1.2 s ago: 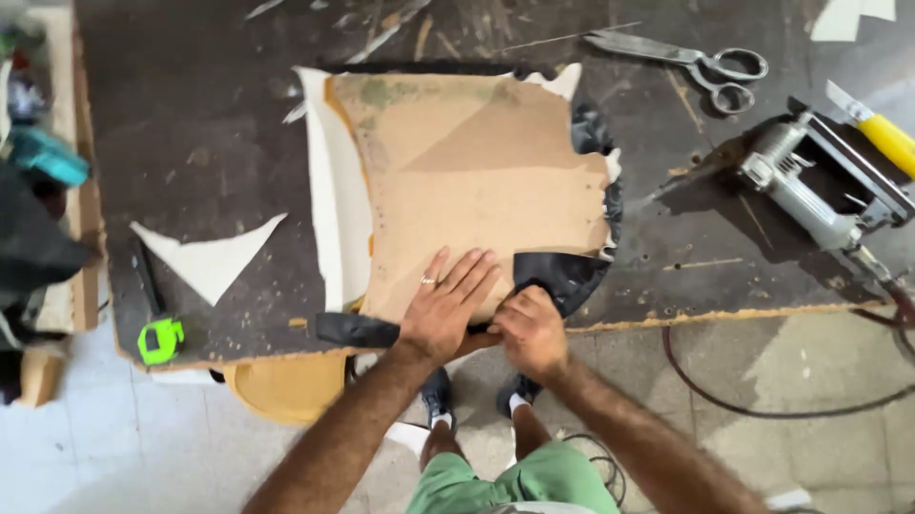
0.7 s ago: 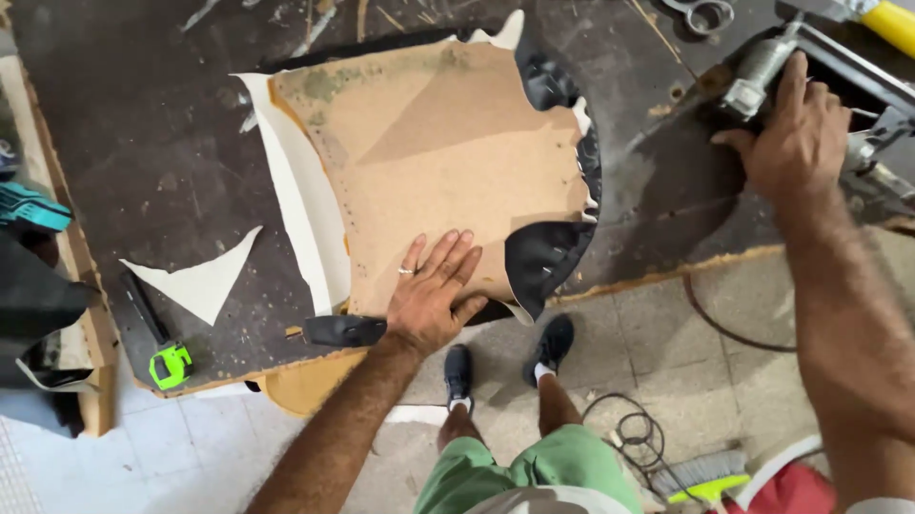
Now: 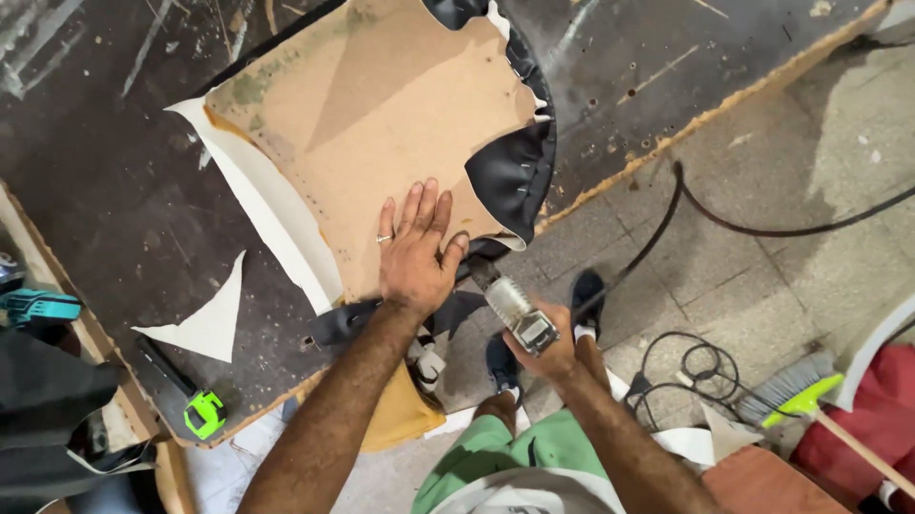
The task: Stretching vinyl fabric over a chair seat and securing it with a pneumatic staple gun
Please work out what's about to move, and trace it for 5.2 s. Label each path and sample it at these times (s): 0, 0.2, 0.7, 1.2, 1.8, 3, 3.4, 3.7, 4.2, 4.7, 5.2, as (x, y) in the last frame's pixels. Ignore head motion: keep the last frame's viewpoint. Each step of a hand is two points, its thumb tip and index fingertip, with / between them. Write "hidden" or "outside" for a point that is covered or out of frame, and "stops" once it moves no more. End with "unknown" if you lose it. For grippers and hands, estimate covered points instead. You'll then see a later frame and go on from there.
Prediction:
pneumatic staple gun: (515, 307) (505, 309) (651, 159) outside outside (522, 293) (691, 73) outside outside (668, 71) (559, 281)
left hand: (467, 237)/(449, 192) (468, 236)/(450, 190) (472, 238)/(452, 194) (501, 268)/(450, 190) (501, 237)/(456, 183) (480, 227)/(447, 186) (487, 226)/(453, 186) (488, 225)/(453, 186) (507, 221)/(448, 183) (493, 214)/(454, 184) (491, 215)/(449, 184)
right hand: (508, 330)/(516, 327) (496, 321)/(501, 303) (641, 190)/(659, 171) (515, 256)/(503, 222) (536, 104)/(548, 77) (521, 315)/(530, 304) (674, 133)/(695, 73) (517, 270)/(491, 217) (484, 216)/(489, 213) (662, 132)/(679, 53) (555, 300)/(561, 293)

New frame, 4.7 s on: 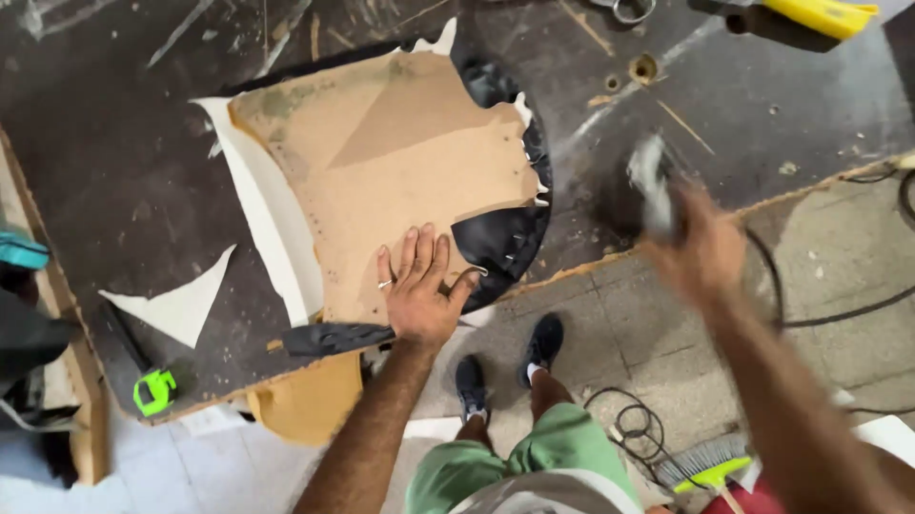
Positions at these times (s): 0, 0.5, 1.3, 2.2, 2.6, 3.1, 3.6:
pneumatic staple gun: (655, 188) (522, 345) (679, 153) (647, 99) (637, 217) (546, 316) (532, 319)
left hand: (477, 271)/(447, 237) (475, 269)/(443, 235) (478, 267)/(445, 232) (495, 251)/(456, 199) (492, 250)/(457, 200) stops
right hand: (639, 235)/(668, 171) (515, 359)/(522, 353) (634, 209)/(638, 159) (594, 154)/(627, 103) (618, 277)/(633, 209) (544, 338)/(549, 330) (531, 347)/(540, 341)

